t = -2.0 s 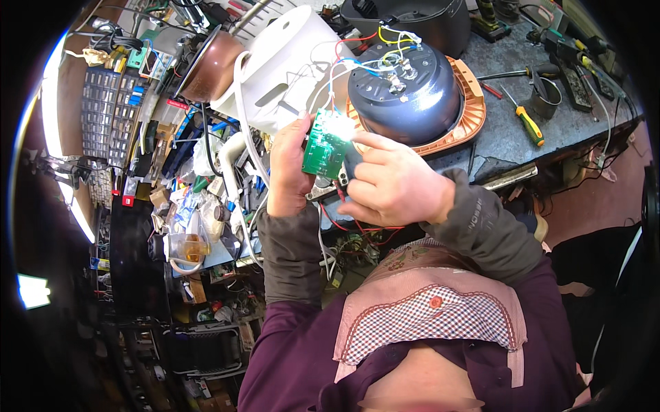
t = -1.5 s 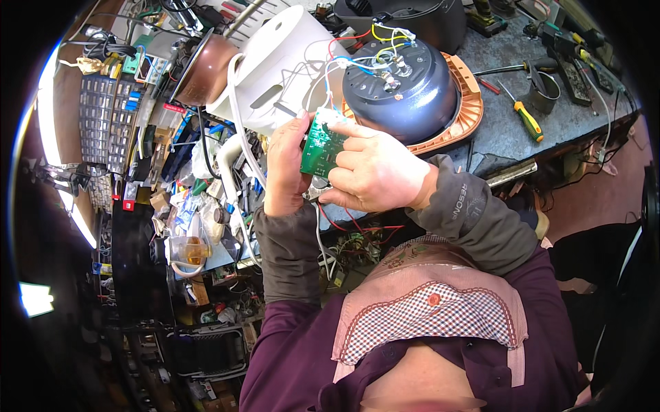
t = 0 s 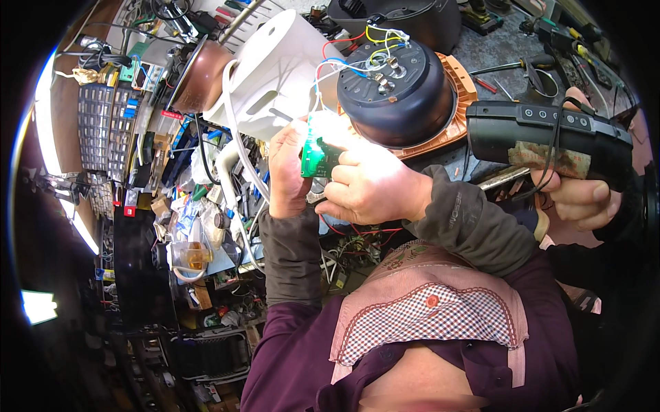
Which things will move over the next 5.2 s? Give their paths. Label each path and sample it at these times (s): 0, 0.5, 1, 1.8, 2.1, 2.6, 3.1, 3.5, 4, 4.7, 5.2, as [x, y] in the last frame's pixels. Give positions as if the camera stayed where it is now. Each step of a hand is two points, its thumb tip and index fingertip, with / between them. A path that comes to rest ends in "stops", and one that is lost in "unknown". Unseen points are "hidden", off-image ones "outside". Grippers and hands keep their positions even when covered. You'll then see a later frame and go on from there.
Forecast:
green circuit board: [317, 149] [323, 143] [324, 142] [324, 143] [324, 144] [324, 142] [325, 143] [325, 142] [334, 140] stops
left hand: [299, 125]/[321, 116] [306, 135]/[320, 116] [309, 134]/[318, 118] [312, 135]/[318, 119] [312, 134]/[319, 118] [315, 129]/[324, 118] [315, 132]/[321, 119] [315, 133]/[320, 118] [335, 139]/[331, 121] [255, 220]/[240, 211] [254, 232]/[248, 225]
right hand: [326, 208]/[347, 197] [363, 228]/[384, 222] [363, 226]/[384, 219] [363, 227]/[384, 220] [364, 227]/[384, 220] [364, 227]/[383, 220] [364, 228]/[383, 220] [363, 228]/[383, 221] [364, 227]/[382, 221] [470, 152]/[472, 119] [479, 181]/[474, 171]

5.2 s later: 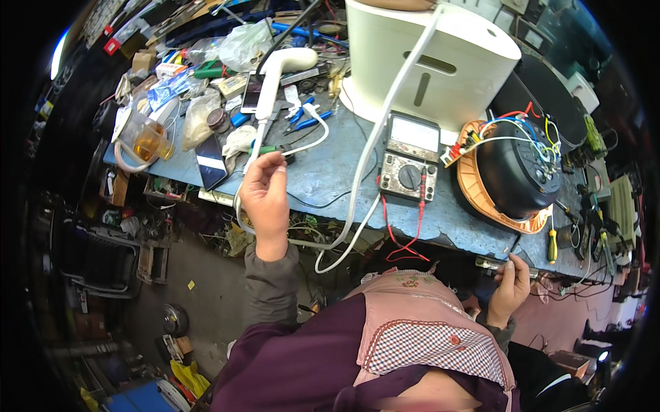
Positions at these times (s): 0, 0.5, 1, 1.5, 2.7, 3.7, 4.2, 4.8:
green circuit board: [452, 154] [452, 154] [452, 154] [452, 154] [472, 114] [475, 138] stops
gold-rimmed magnifying glass: [336, 81] [336, 81] [337, 76] [330, 48] [558, 193] [537, 149] [534, 161] [528, 167]
left hand: [280, 168]/[279, 154] [326, 112]/[325, 109] [336, 87]/[329, 84] [294, 61]/[289, 76] [450, 88]/[458, 86] [450, 104]/[462, 110] stops
right hand: [508, 265]/[509, 255] [541, 252]/[546, 242] [461, 283]/[460, 274] [463, 283]/[460, 275] [551, 218]/[569, 203] [540, 210]/[552, 186] [543, 217]/[551, 193] [542, 226]/[541, 207]

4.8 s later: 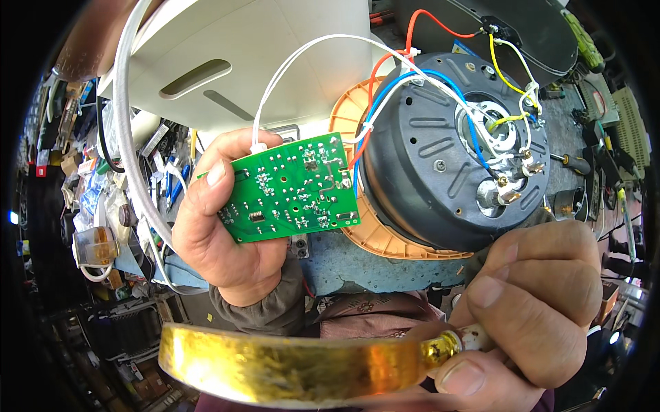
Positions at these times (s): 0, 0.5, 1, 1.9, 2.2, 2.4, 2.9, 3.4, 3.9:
gold-rimmed magnifying glass: [293, 366] [290, 364] [286, 361] [288, 351] [285, 345] [288, 341] [293, 339] stops

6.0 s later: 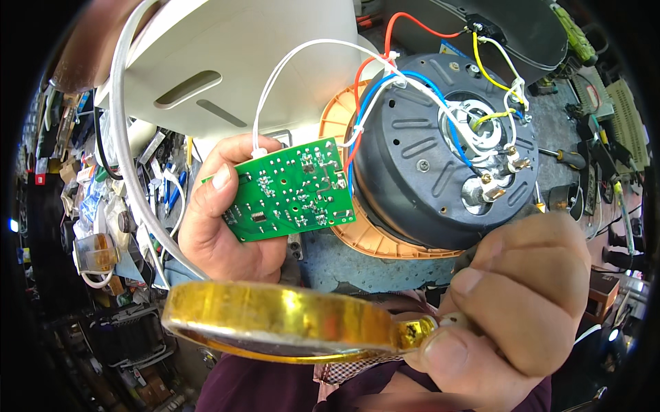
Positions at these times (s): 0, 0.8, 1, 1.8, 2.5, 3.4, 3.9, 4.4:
green circuit board: [286, 191] [353, 177] [357, 182] [356, 185] [361, 181] [346, 169] [325, 193] [329, 189]
gold-rimmed magnifying glass: [282, 322] [366, 50] [353, 60] [326, 76] [331, 65] [457, 27] [338, 288] [348, 320]
left hand: [203, 175]/[252, 140] [300, 136]/[341, 128] [310, 141]/[347, 131] [316, 147]/[353, 132] [312, 140]/[350, 127] [289, 138]/[327, 133] [244, 172]/[294, 151] [246, 170]/[294, 148]
right hand: [422, 316]/[403, 324] [418, 143]/[431, 134] [416, 156]/[419, 137] [412, 158]/[416, 144] [408, 159]/[415, 146] [522, 141]/[561, 103] [433, 335]/[472, 285] [447, 354]/[490, 298]

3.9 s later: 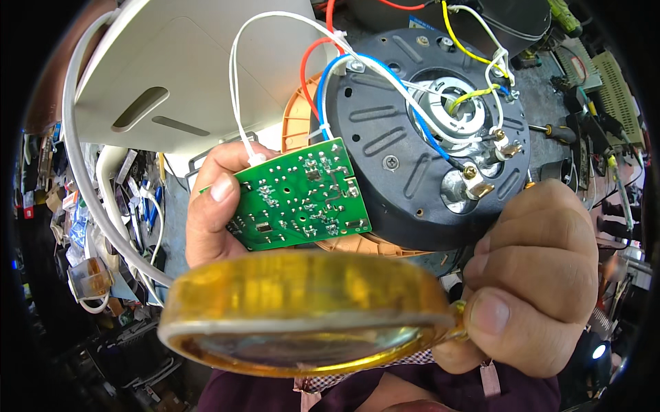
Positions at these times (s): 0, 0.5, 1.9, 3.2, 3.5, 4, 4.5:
green circuit board: [293, 197] [297, 191] [285, 192] [279, 192] stops
gold-rimmed magnifying glass: [305, 314] [316, 354] [302, 362] [297, 343] [297, 342] [299, 332] [296, 330]
left hand: [202, 184]/[255, 152] [203, 181]/[255, 150] [187, 188]/[236, 153] [190, 184]/[231, 152] [187, 189]/[228, 156] [195, 182]/[234, 150] [201, 187]/[238, 155]
right hand: [420, 355]/[463, 312] [436, 377]/[484, 326] [431, 367]/[490, 326] [427, 336]/[484, 292] [425, 329]/[480, 290] [426, 321]/[479, 284] [420, 316]/[474, 282]

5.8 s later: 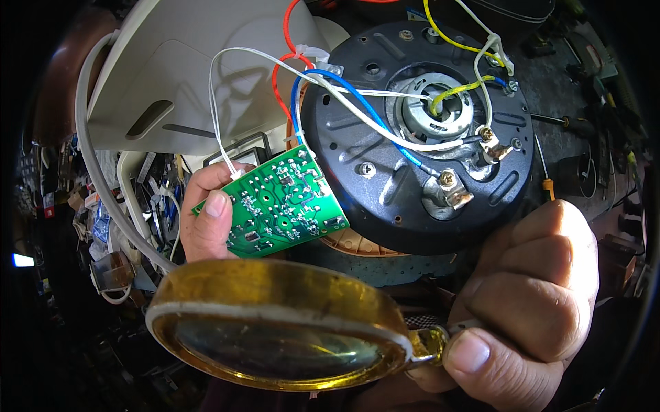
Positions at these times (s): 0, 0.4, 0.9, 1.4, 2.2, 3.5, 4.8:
green circuit board: [276, 203] [278, 203] [279, 200] [270, 191] [263, 201] stops
gold-rimmed magnifying glass: [278, 325] [280, 330] [285, 321] [294, 313] [289, 320] [285, 323] [286, 327]
left hand: [197, 198]/[228, 166] [199, 193]/[241, 162] [202, 190]/[234, 164] [195, 187]/[215, 160] [200, 203]/[211, 171] [193, 209]/[202, 177] [191, 207]/[198, 178]
right hand: [404, 370]/[406, 382] [429, 342]/[433, 362] [393, 361]/[444, 359] [390, 349]/[447, 344] [407, 325]/[457, 299] [402, 370]/[420, 387] [391, 382]/[440, 356]

